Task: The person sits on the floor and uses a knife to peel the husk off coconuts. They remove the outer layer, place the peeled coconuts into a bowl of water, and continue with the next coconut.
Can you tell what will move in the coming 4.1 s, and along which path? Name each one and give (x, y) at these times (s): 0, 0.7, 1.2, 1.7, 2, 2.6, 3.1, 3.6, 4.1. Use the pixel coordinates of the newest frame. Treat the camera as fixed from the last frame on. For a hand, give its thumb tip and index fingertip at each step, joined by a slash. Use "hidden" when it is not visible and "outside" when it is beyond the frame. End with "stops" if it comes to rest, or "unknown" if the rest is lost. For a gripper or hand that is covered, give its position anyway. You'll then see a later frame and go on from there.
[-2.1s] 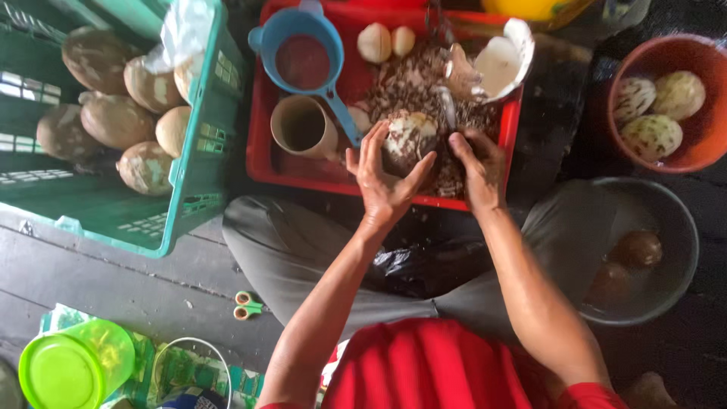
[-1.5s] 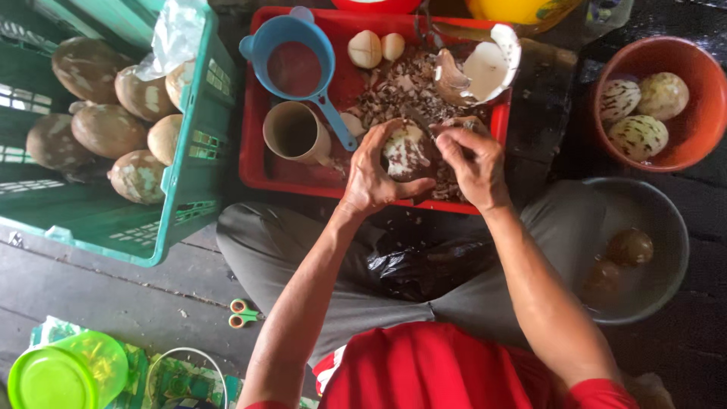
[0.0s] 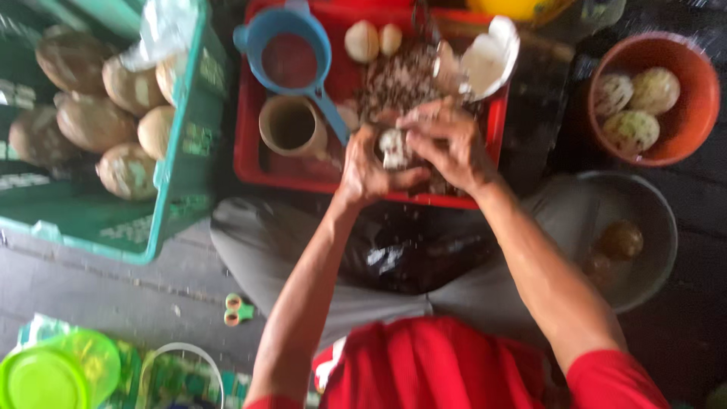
partly peeled coconut: (398, 148) (396, 132) (397, 146) (395, 149) (397, 145) (394, 140) (399, 143) (403, 137) (396, 138)
metal peeling knife: (394, 119) (445, 109) (442, 125) (436, 108) (423, 104) (376, 114) (394, 101) (395, 97) (405, 97)
left hand: (424, 177)/(400, 124) (427, 153)/(376, 103) (405, 163)/(362, 133) (411, 180)/(384, 120) (420, 170)/(377, 108) (416, 160)/(380, 114) (418, 161)/(372, 111) (421, 154)/(382, 108) (419, 153)/(381, 107)
right hand: (414, 131)/(408, 121) (452, 123)/(447, 121) (441, 153)/(443, 140) (439, 130)/(443, 119) (434, 124)/(433, 117) (387, 127)/(387, 119) (408, 118)/(406, 114) (407, 125)/(406, 120) (412, 117)/(410, 114)

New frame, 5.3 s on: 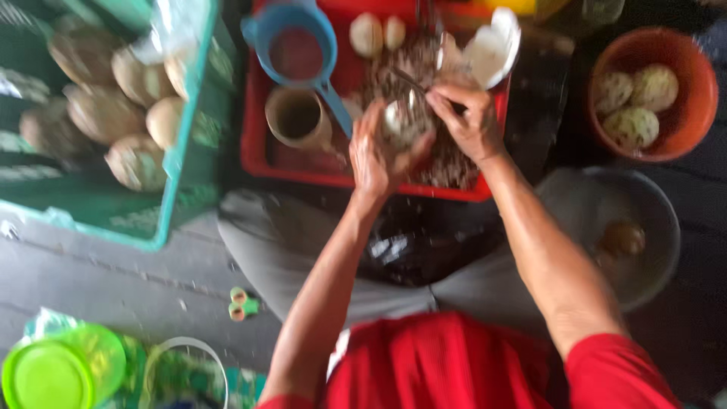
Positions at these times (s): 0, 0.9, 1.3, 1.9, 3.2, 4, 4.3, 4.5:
partly peeled coconut: (406, 123) (407, 132) (405, 123) (403, 135) (409, 123) (416, 134) (406, 142) (402, 143)
metal peeling knife: (418, 86) (416, 112) (393, 93) (394, 117) (400, 87) (438, 98) (390, 125) (388, 129)
left hand: (423, 144)/(380, 108) (427, 157)/(402, 92) (421, 151)/(395, 92) (430, 148)/(407, 95) (423, 150)/(399, 92) (436, 151)/(393, 99) (431, 149)/(393, 103) (428, 154)/(389, 105)
right hand: (425, 107)/(424, 102) (421, 122)/(419, 116) (407, 111)/(402, 106) (421, 118)/(424, 122) (409, 114)/(406, 115) (448, 117)/(442, 118) (415, 129)/(415, 122) (408, 130)/(408, 118)

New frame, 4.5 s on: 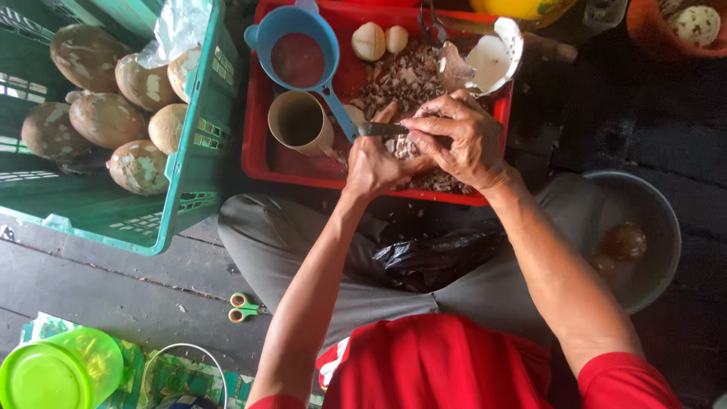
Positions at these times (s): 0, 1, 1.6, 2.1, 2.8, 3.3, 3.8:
partly peeled coconut: (406, 144) (399, 141) (399, 137) (400, 133) (418, 146) (433, 135) (418, 137)
metal peeling knife: (391, 130) (396, 114) hidden hidden (410, 121) (459, 92) (438, 100)
left hand: (432, 155)/(391, 105) (428, 145)/(383, 102) (425, 151)/(384, 111) (422, 140)/(390, 116) (447, 147)/(418, 97) (445, 152)/(412, 103) (418, 161)/(389, 130)
right hand: (411, 131)/(411, 119) (405, 115)/(401, 108) (401, 116)/(400, 108) (416, 100)/(414, 93) (444, 112)/(446, 113) (447, 99)/(445, 102) (451, 116)/(450, 110)

